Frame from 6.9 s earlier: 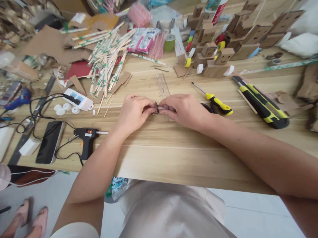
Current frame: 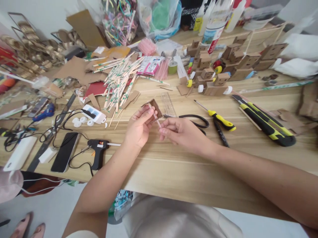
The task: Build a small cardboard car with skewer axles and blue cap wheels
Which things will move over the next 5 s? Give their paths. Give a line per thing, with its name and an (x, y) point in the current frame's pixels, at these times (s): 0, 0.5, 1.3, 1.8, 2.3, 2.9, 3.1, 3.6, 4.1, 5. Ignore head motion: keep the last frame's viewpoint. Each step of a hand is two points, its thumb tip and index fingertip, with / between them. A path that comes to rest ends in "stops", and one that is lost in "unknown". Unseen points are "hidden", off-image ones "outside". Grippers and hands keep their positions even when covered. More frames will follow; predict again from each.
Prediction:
folded cardboard chassis: (153, 109) (161, 109) (165, 110) (165, 111) (157, 107) (146, 99) (144, 98) (147, 97) (155, 103) (154, 105)
black scissors: (192, 120) (192, 120) (192, 120) (192, 120) (192, 120) (185, 119) (183, 121) (189, 109) (191, 113) (181, 117)
pink plastic straw: (157, 120) (161, 109) (165, 109) (165, 110) (157, 105) (144, 99) (143, 98) (145, 97) (154, 103) (154, 105)
left hand: (155, 110)/(149, 108) (159, 114)/(153, 98) (163, 118)/(156, 107) (165, 118)/(157, 107) (156, 113)/(148, 102) (143, 103)/(135, 93) (142, 102)/(135, 93) (144, 103)/(136, 93) (154, 108)/(145, 99) (152, 109)/(145, 100)
right hand: (156, 130)/(159, 133) (173, 115)/(179, 122) (179, 106)/(177, 113) (177, 108)/(176, 115) (185, 110)/(185, 110) (184, 123)/(189, 122) (178, 128)/(186, 125) (182, 108)/(186, 121) (169, 112)/(178, 126) (161, 118)/(180, 127)

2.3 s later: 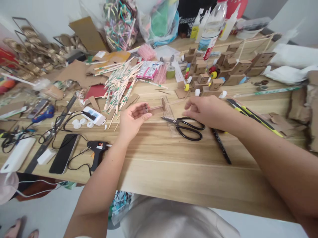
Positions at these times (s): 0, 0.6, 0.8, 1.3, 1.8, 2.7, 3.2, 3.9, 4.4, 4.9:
folded cardboard chassis: (156, 109) (145, 101) (143, 100) (146, 100) (154, 106) (153, 108) (158, 112) (156, 125) stops
black scissors: (183, 126) (182, 121) (181, 122) (183, 112) (182, 116) (177, 119) (187, 120) (196, 118) stops
pink plastic straw: (156, 108) (143, 101) (142, 100) (144, 100) (153, 105) (153, 107) (158, 111) (156, 123) stops
left hand: (154, 115)/(147, 105) (142, 106)/(135, 96) (141, 105)/(134, 95) (143, 106)/(136, 96) (153, 111)/(144, 101) (151, 112)/(144, 103) (152, 116)/(150, 104) (151, 129)/(152, 123) (142, 130)/(146, 117) (104, 107)/(108, 107)
right hand: (183, 113)/(182, 113) (182, 125)/(187, 125) (176, 130)/(183, 127) (178, 110)/(183, 123) (167, 114)/(176, 127) (159, 121)/(178, 129) (191, 122)/(194, 125) (161, 127)/(157, 121) (167, 126)/(159, 116) (165, 125)/(159, 117)

